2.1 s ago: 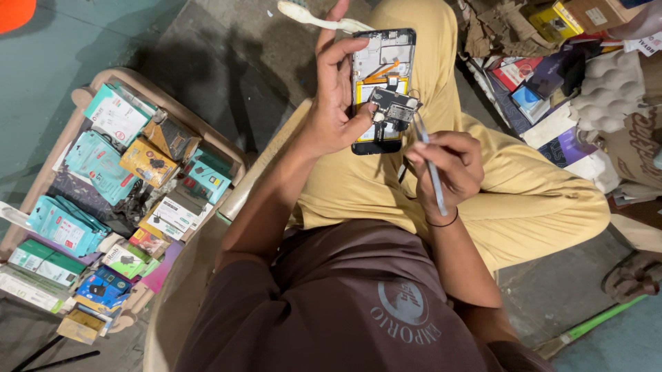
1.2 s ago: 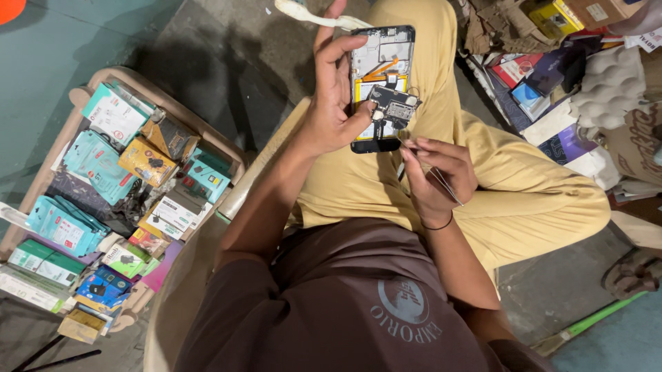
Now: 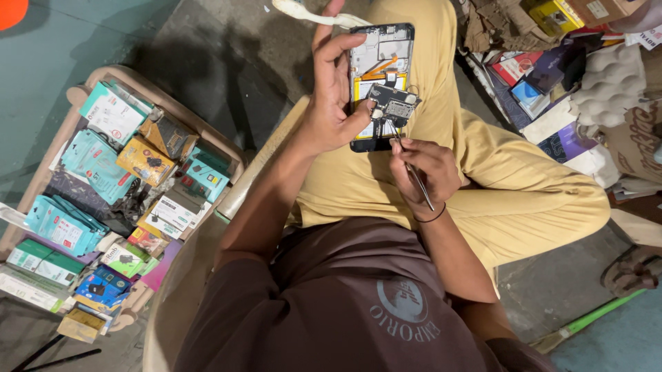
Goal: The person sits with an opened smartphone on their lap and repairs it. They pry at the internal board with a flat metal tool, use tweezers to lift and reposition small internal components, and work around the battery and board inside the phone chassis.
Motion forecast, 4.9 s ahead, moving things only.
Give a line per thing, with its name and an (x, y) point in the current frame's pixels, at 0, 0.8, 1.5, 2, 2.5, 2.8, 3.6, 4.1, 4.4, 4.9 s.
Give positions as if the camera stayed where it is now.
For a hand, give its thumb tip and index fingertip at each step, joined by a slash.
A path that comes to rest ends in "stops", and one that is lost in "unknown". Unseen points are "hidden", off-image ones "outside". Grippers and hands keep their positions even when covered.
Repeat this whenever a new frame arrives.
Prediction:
metal tweezers: (412, 168) (417, 164) (416, 162) (437, 148) (436, 139) (437, 140) (454, 131) (457, 121) (463, 102) (435, 101)
right hand: (394, 141)/(408, 153) (397, 139)/(413, 149) (398, 139)/(413, 151) (413, 139)/(434, 139) (412, 133)/(427, 132) (414, 133)/(429, 133) (429, 127)/(445, 121) (446, 119)/(451, 111) (479, 98)/(475, 96) (387, 117)/(416, 93)

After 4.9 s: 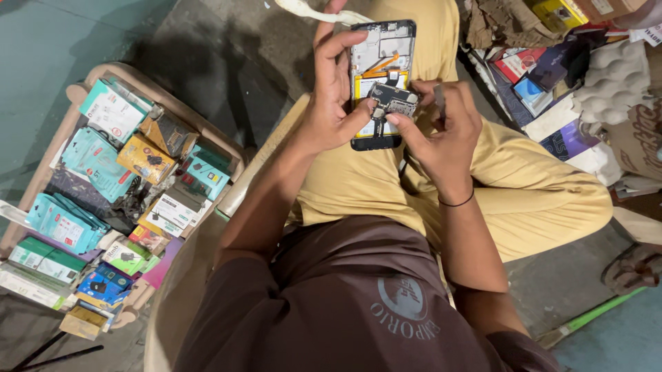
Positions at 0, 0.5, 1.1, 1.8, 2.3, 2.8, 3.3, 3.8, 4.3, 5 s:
metal tweezers: (440, 99) (446, 114) (448, 112) (448, 101) (450, 92) (428, 91) (436, 90) (434, 86) (434, 64) (411, 68)
white toothbrush: (324, 16) (320, 11) (320, 16) (328, 20) (331, 21) (332, 22) (336, 27) stops
left hand: (370, 97)/(358, 39) (365, 79)/(347, 17) (366, 98)/(367, 47) (368, 94)/(366, 89) (372, 97)/(364, 95) (373, 91)/(362, 94) (375, 91)/(365, 96) (375, 92)/(366, 95) (376, 93)/(369, 97) (371, 91)/(363, 93)
right hand: (390, 115)/(420, 91) (392, 116)/(419, 101) (403, 110)/(420, 100) (420, 92)/(421, 90) (415, 90)/(422, 85) (390, 88)/(405, 77) (396, 85)/(408, 77) (391, 86)/(406, 77) (391, 88)/(409, 76) (392, 95)/(408, 84)

